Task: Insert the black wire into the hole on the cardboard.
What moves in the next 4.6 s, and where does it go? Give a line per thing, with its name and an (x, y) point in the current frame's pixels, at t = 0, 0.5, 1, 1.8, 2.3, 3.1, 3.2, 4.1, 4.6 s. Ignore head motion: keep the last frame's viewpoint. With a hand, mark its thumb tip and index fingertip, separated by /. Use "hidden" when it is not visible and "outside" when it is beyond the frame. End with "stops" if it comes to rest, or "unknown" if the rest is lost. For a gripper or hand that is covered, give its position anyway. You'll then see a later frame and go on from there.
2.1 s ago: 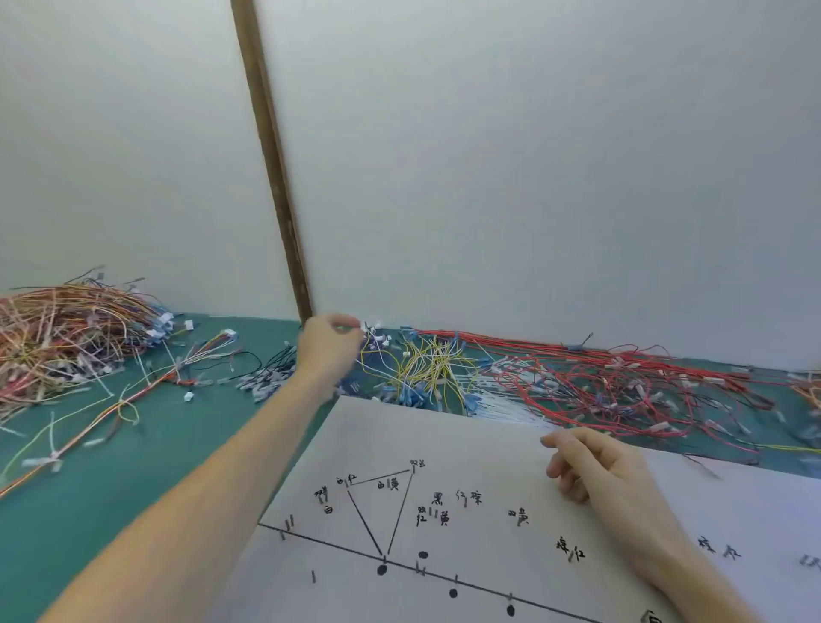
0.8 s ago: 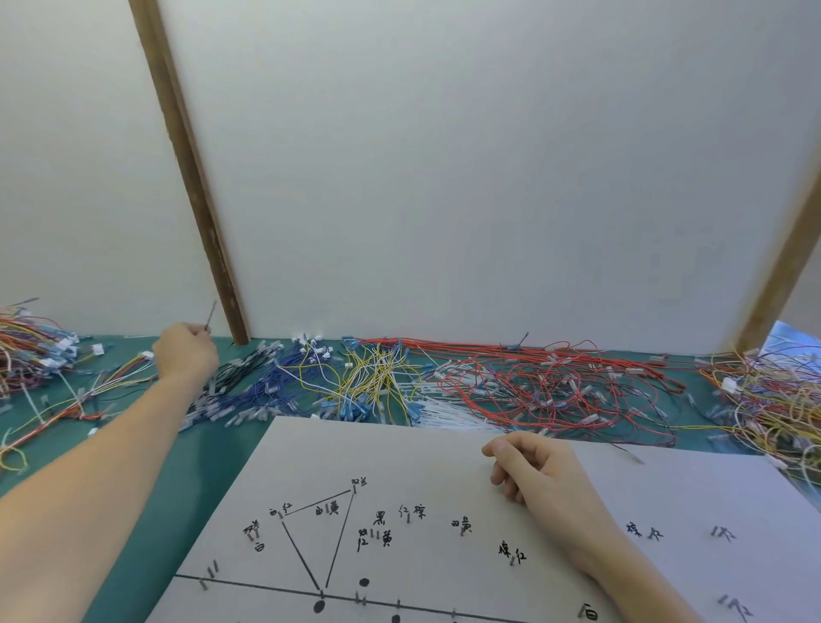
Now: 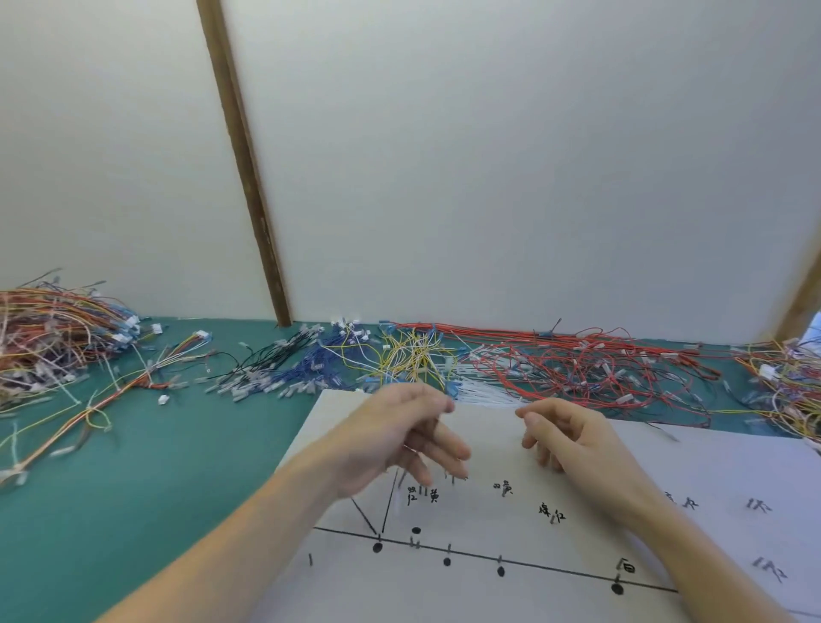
black wire with clear terminals: (443, 414) (441, 479) (439, 488) (424, 530) (419, 549) (422, 574) (423, 575) (410, 573) (412, 571)
left hand: (446, 401)/(446, 414) (444, 425)/(452, 437) (432, 426)/(439, 421) (425, 460)/(432, 443) (431, 465)/(439, 455) (417, 473)/(438, 477) (410, 474)/(436, 482) (428, 495)/(425, 491) (427, 494)/(424, 490)
right hand: (529, 414)/(518, 412) (440, 447)/(433, 434) (441, 499)/(428, 477) (424, 551)/(414, 538) (421, 575)/(430, 580) outside outside (611, 560)/(595, 528) (615, 574)/(616, 584)

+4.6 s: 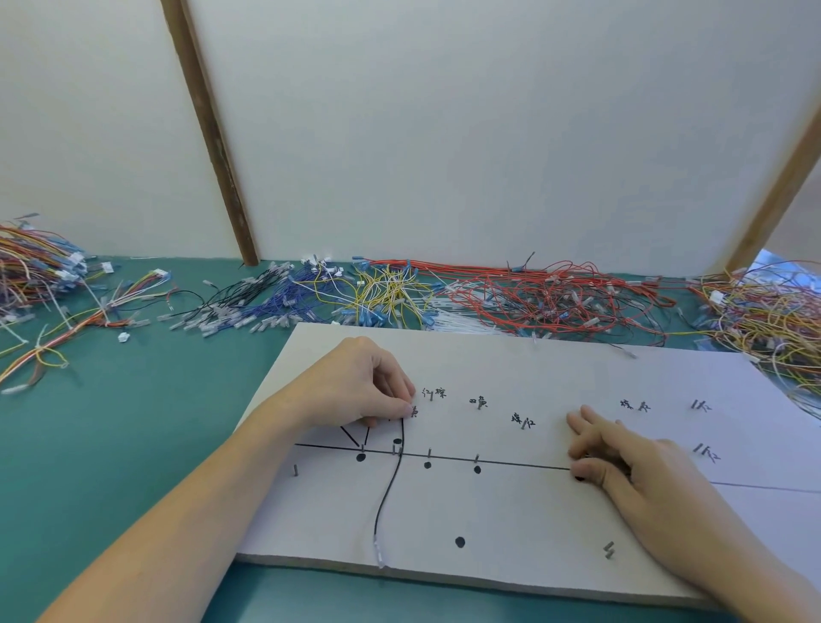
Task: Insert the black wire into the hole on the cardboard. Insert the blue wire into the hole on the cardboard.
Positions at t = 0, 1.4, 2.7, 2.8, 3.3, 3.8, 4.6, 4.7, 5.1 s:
blue double wire with white connector: hidden hidden hidden hidden (234, 198) (278, 124) (503, 338) (491, 339) (426, 348)
left hand: (407, 410)/(404, 407) (404, 410)/(403, 406) (291, 298)/(286, 302) (278, 286)/(274, 286) (219, 218)/(228, 217) (265, 130)/(277, 147) (378, 271)/(379, 283) (380, 280)/(383, 292) (407, 317)/(406, 339)
right hand: (578, 466)/(578, 472) (571, 463)/(568, 453) (565, 474)/(569, 465) (566, 475)/(569, 464) (563, 471)/(569, 464) (578, 429)/(566, 412) (474, 232)/(451, 234) (467, 241)/(442, 256) (428, 306)/(407, 319)

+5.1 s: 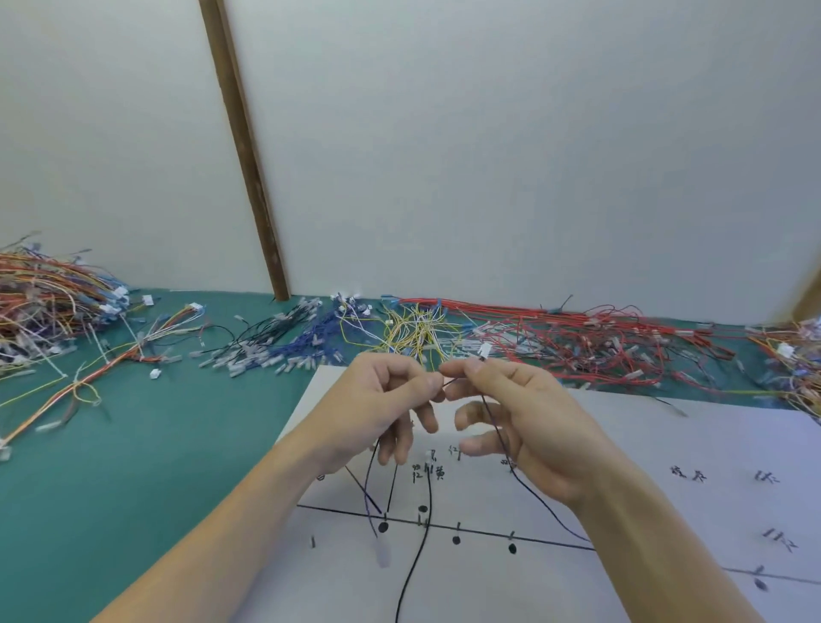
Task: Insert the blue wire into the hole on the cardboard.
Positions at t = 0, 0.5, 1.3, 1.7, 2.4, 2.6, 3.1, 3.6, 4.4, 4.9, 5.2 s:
blue double wire with white connector: (459, 411) (440, 427) (421, 434) (414, 430) (414, 387) (407, 415) (385, 525) (396, 530) (386, 515) stops
left hand: (439, 375)/(438, 399) (427, 375)/(421, 399) (442, 394)/(437, 400) (448, 395)/(444, 408) (426, 380)/(444, 359) (416, 400)/(427, 370) (383, 554)/(370, 528) (381, 542)/(381, 535) (377, 528)/(378, 519) (382, 533)/(385, 532) (382, 536)/(385, 537)
right hand: (462, 366)/(439, 378) (464, 376)/(449, 362) (449, 383)/(452, 362) (459, 384)/(458, 358) (491, 351)/(489, 326) (479, 368)/(478, 346) (439, 419)/(436, 405) (442, 423)/(436, 412) (407, 418)/(402, 415) (405, 419)/(399, 422) (410, 418)/(398, 423)

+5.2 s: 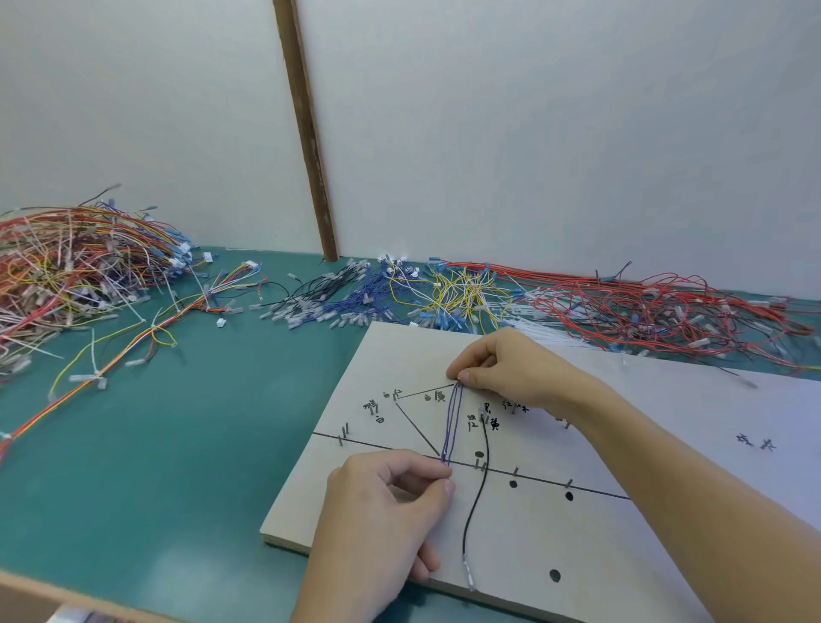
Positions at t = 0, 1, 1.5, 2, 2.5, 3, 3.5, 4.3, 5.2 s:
left hand: (444, 472)/(450, 472) (430, 491)/(451, 465) (440, 484)/(458, 472) (432, 483)/(460, 477) (377, 449)/(379, 450) (362, 408)/(379, 405) (363, 405)/(377, 400) (372, 406)/(382, 401) (374, 401)/(382, 399)
right hand: (463, 373)/(452, 377) (459, 417)/(447, 402) (482, 456)/(449, 438) (469, 476)/(448, 480) (465, 483)/(440, 476) (469, 482)/(438, 468) (466, 481)/(431, 466) (464, 478)/(433, 464) (456, 477)/(430, 465)

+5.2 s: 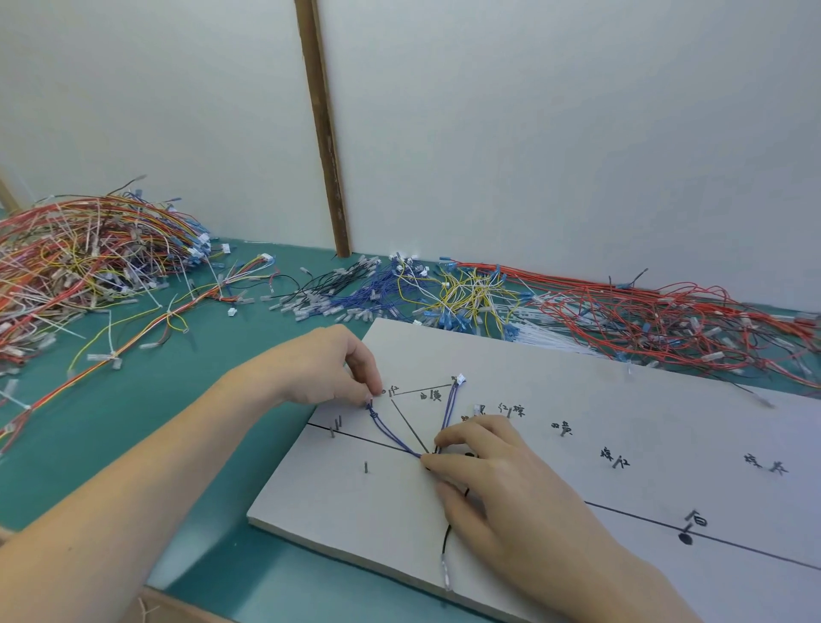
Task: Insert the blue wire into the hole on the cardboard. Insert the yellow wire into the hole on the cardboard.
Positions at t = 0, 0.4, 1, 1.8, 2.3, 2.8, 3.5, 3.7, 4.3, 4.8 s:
blue double wire with white connector: (423, 456) (429, 456) (444, 444) (478, 438) (464, 450) stops
yellow and white wire with blue terminals: hidden hidden hidden (468, 206) (440, 133) (505, 154) (461, 318) (446, 313) (451, 453) (424, 418)
left hand: (370, 396)/(378, 394) (373, 392)/(379, 387) (443, 284)/(448, 284) (457, 211)/(460, 219) (432, 156)/(440, 161) (496, 172)/(498, 174) (482, 306)/(489, 313) (443, 318)/(452, 334) (482, 370)/(482, 391) (450, 332)/(460, 330)
right hand: (441, 476)/(418, 463) (442, 475)/(421, 467) (442, 465)/(414, 454) (450, 453)/(422, 442) (475, 422)/(452, 416) (481, 418)/(461, 416) (531, 368)/(500, 338) (527, 370)/(482, 366) (465, 424)/(440, 473) (483, 402)/(453, 430)

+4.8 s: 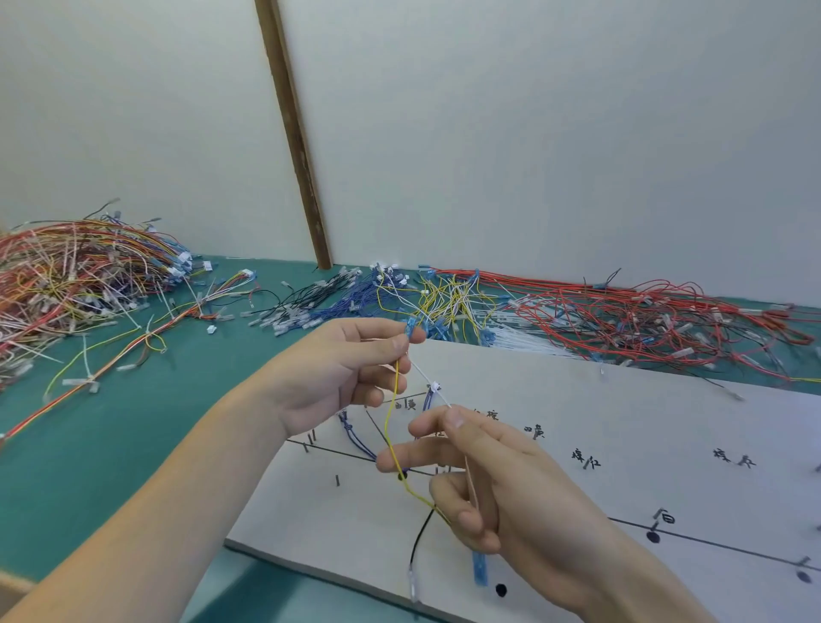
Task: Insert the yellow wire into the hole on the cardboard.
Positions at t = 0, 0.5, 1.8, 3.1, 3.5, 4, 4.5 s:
yellow and white wire with blue terminals: (389, 430) (406, 439) (402, 496) (408, 483) (423, 473) stops
left hand: (414, 343)/(426, 340) (412, 372)/(423, 358) (439, 470)/(416, 456) (395, 460)/(430, 459) (376, 489)/(418, 475) (381, 491)/(429, 476) (387, 489)/(436, 471)
right hand: (444, 412)/(413, 441) (429, 451)/(406, 465) (384, 549)/(361, 577) (453, 522)/(429, 542) (501, 431)/(483, 437) (477, 425)/(474, 436) (468, 407)/(461, 418)

